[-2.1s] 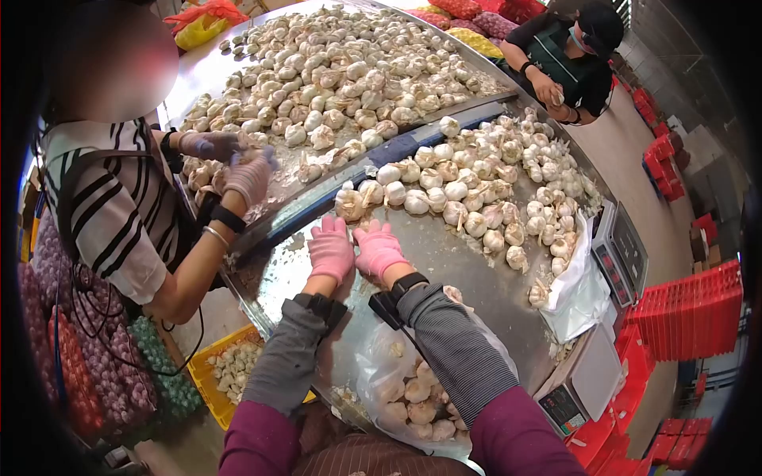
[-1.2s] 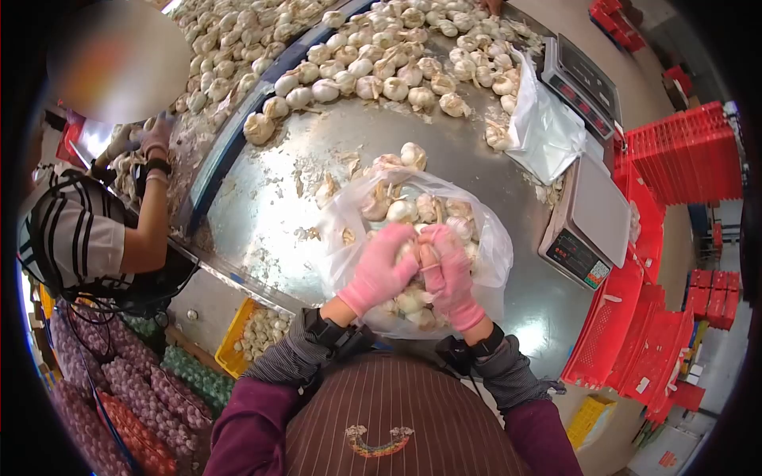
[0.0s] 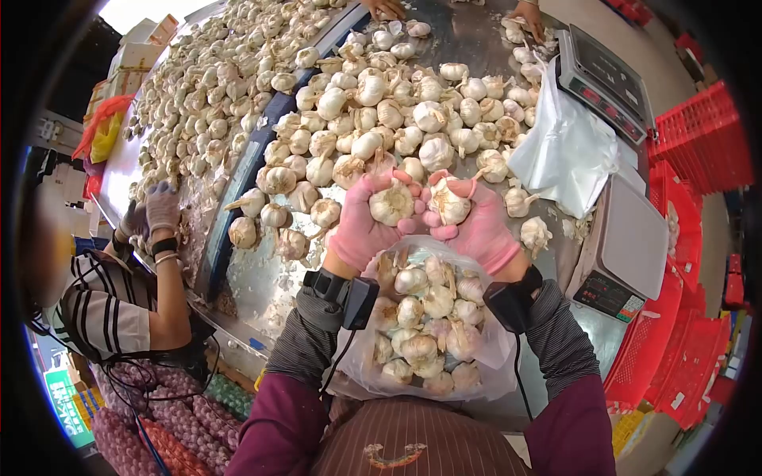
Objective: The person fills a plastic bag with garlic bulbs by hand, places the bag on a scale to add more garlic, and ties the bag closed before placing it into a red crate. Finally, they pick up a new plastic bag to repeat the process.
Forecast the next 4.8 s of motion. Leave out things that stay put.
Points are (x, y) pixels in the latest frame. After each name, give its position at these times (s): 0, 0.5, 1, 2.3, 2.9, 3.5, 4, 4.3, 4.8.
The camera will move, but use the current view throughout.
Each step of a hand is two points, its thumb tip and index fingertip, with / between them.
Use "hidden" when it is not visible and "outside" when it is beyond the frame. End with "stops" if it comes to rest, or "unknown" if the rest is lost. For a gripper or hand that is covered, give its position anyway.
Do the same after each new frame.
translucent plastic bag of garlic: (426, 324) (426, 324) (474, 371) (511, 353) stops
garlic bulb: hidden hidden hidden hidden (538, 266) (462, 220) (530, 364) hidden hidden
garlic bulb: hidden hidden hidden (470, 177) (470, 177) (477, 205) (500, 367) hidden hidden
garlic bulb: hidden hidden hidden hidden (492, 171) (492, 171) (492, 171) (492, 171) (508, 195)
left hand: (387, 180)/(407, 176) (412, 348)/(403, 330) (345, 345)/(356, 330) (492, 195)/(497, 195) (526, 393)/(543, 382) (464, 210)/(475, 204) (524, 372)/(530, 354) (490, 194)/(495, 167) (479, 187)/(476, 181)
right hand: (453, 181)/(437, 180) (440, 358)/(453, 330) (581, 357)/(578, 356) (548, 225)/(531, 210) (545, 384)/(549, 367) (506, 199)/(498, 203) (540, 374)/(543, 356) (538, 258)/(537, 235) (505, 191)/(492, 187)

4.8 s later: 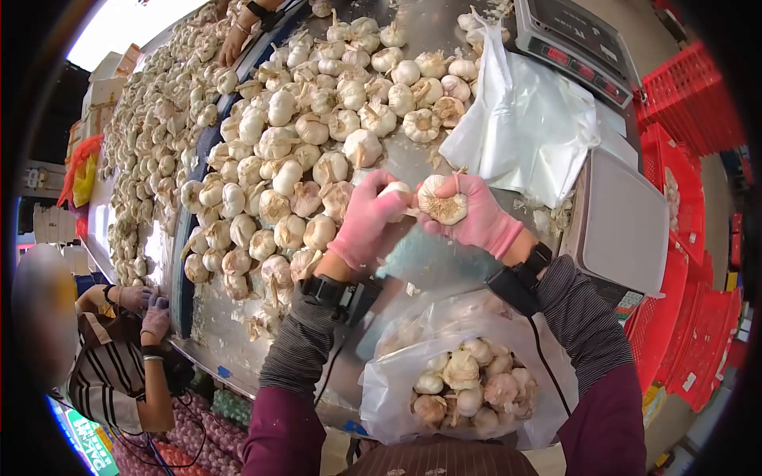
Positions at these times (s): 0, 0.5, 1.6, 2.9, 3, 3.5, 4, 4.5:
translucent plastic bag of garlic: (467, 375) (467, 375) (467, 375) (702, 265) (692, 252) (669, 215) (660, 218) (661, 210)
garlic bulb: (396, 198) (470, 408) hidden hidden hidden hidden hidden hidden
garlic bulb: (442, 200) (520, 449) hidden hidden hidden hidden hidden hidden
left hand: (401, 196)/(401, 188) (490, 420)/(494, 400) (370, 434)/(398, 421) unknown
right hand: (435, 197)/(421, 192) (505, 450)/(506, 437) (416, 446)/(419, 433) unknown

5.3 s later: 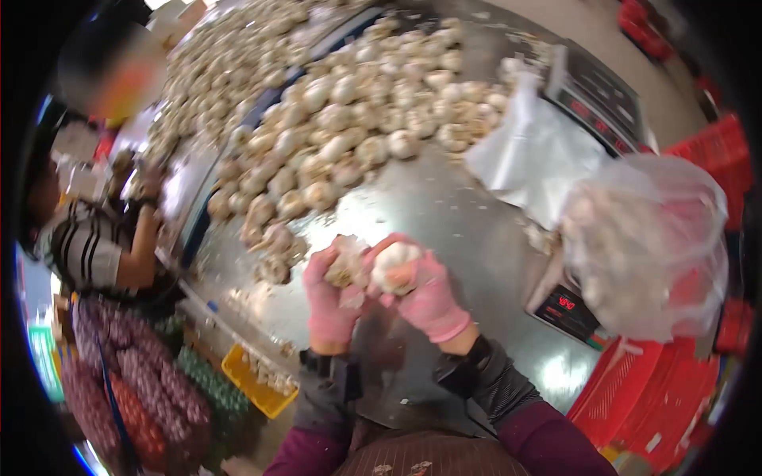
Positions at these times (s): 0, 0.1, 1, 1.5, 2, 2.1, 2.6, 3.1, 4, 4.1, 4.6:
translucent plastic bag of garlic: (643, 244) (643, 244) (643, 244) (632, 257) (683, 275) (648, 297) (412, 333) (417, 312) (449, 317) (443, 307) (472, 305)
garlic bulb: (346, 264) (405, 287) hidden hidden hidden hidden hidden hidden hidden hidden hidden
garlic bulb: (396, 267) (474, 307) hidden hidden hidden hidden hidden hidden hidden hidden hidden
left hand: (328, 251)/(349, 245) (383, 269)/(412, 263) unknown
right hand: (400, 269)/(382, 248) (469, 327)/(452, 294) unknown

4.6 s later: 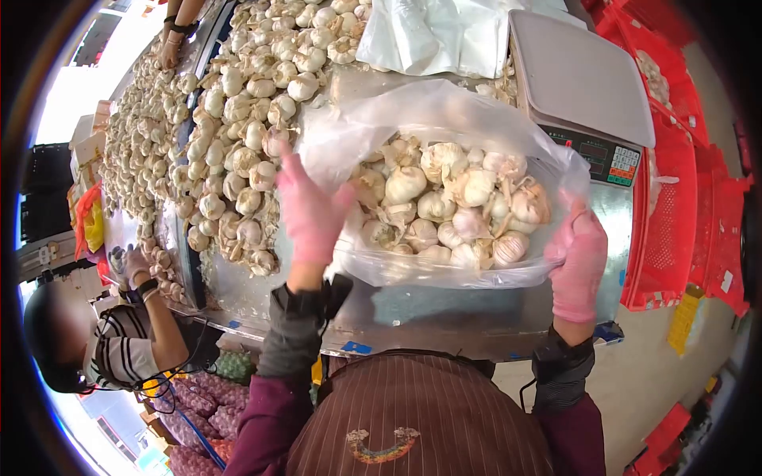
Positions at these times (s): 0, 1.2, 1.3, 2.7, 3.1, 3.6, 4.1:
translucent plastic bag of garlic: (441, 190) (358, 205) (379, 217) (401, 211) (397, 192) (318, 212) (344, 200)
left hand: (341, 180)/(310, 162) (430, 243)/(449, 214) (314, 225)/(280, 203) (317, 218)/(321, 210) (301, 196)/(259, 180) (218, 268)/(215, 248) (315, 191)/(318, 168)
right hand: (581, 198)/(561, 191) (497, 157)/(470, 149) (507, 165)/(479, 155) (546, 195)/(536, 181) (549, 185)/(536, 177) (451, 116)/(360, 112) (454, 136)/(438, 156)

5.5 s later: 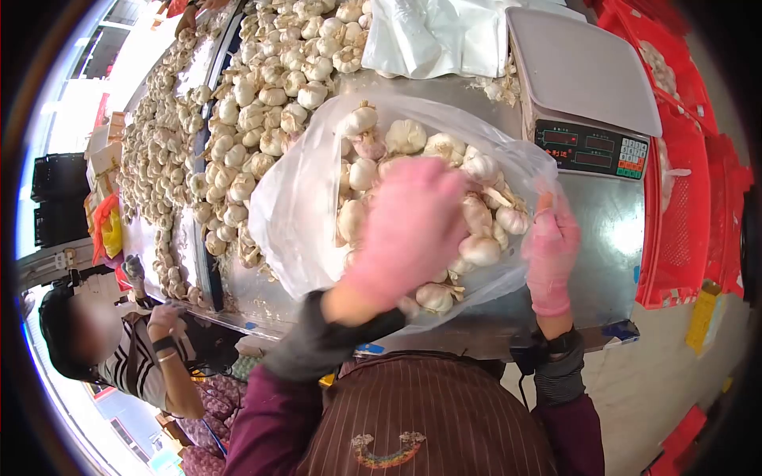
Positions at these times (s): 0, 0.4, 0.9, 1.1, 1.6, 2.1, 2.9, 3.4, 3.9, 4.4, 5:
translucent plastic bag of garlic: (405, 208) (409, 207) (402, 189) (298, 167) (319, 218) (343, 218) (351, 173) (394, 188) (406, 181) (407, 177) (276, 206)
left hand: (434, 219)/(442, 172) (349, 241)/(354, 212) (290, 210)/(282, 201) (129, 279)/(132, 234) (259, 252)/(250, 219) (308, 226)/(278, 202) (205, 210)/(215, 187) (237, 193)/(232, 172) (354, 233)/(356, 219) (291, 183)/(273, 177) (242, 254)/(242, 236)
right hand: (543, 197)/(535, 179) (555, 183)/(540, 174) (559, 154)/(531, 145) (450, 54)/(363, 56) (420, 105)/(395, 98) (463, 130)/(433, 120) (253, 140)/(236, 164) (534, 160)/(519, 148) (548, 151)/(533, 151) (566, 148)/(545, 148) (377, 89)/(331, 100)

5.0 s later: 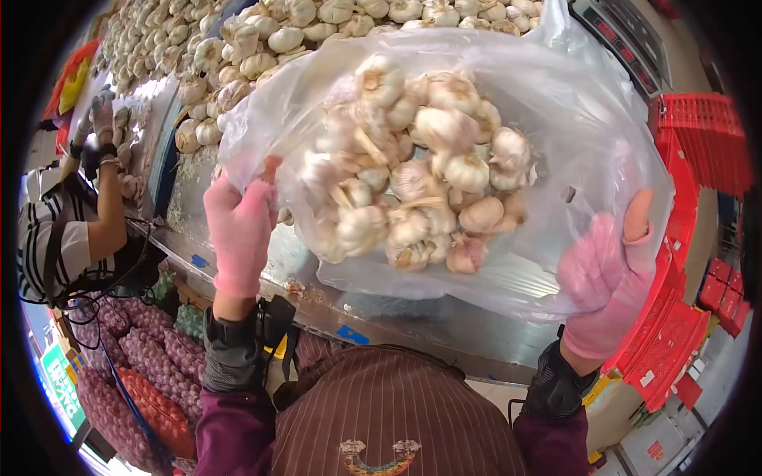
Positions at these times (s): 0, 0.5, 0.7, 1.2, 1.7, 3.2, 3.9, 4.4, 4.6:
translucent plastic bag of garlic: (423, 173) (431, 176) (461, 192) (656, 308) (545, 226) (498, 413) (520, 310) (593, 399) (527, 333)
left hand: (260, 186)/(267, 156) (467, 206)/(474, 185) (320, 157)/(304, 124) unknown
right hand: (648, 197)/(614, 155) (609, 201)/(582, 164) (617, 207)/(590, 170) (639, 273)/(626, 264) (605, 274)/(594, 255) (543, 385)/(543, 366) (503, 328)/(509, 332) (627, 417)/(612, 412) (575, 339)/(574, 324)

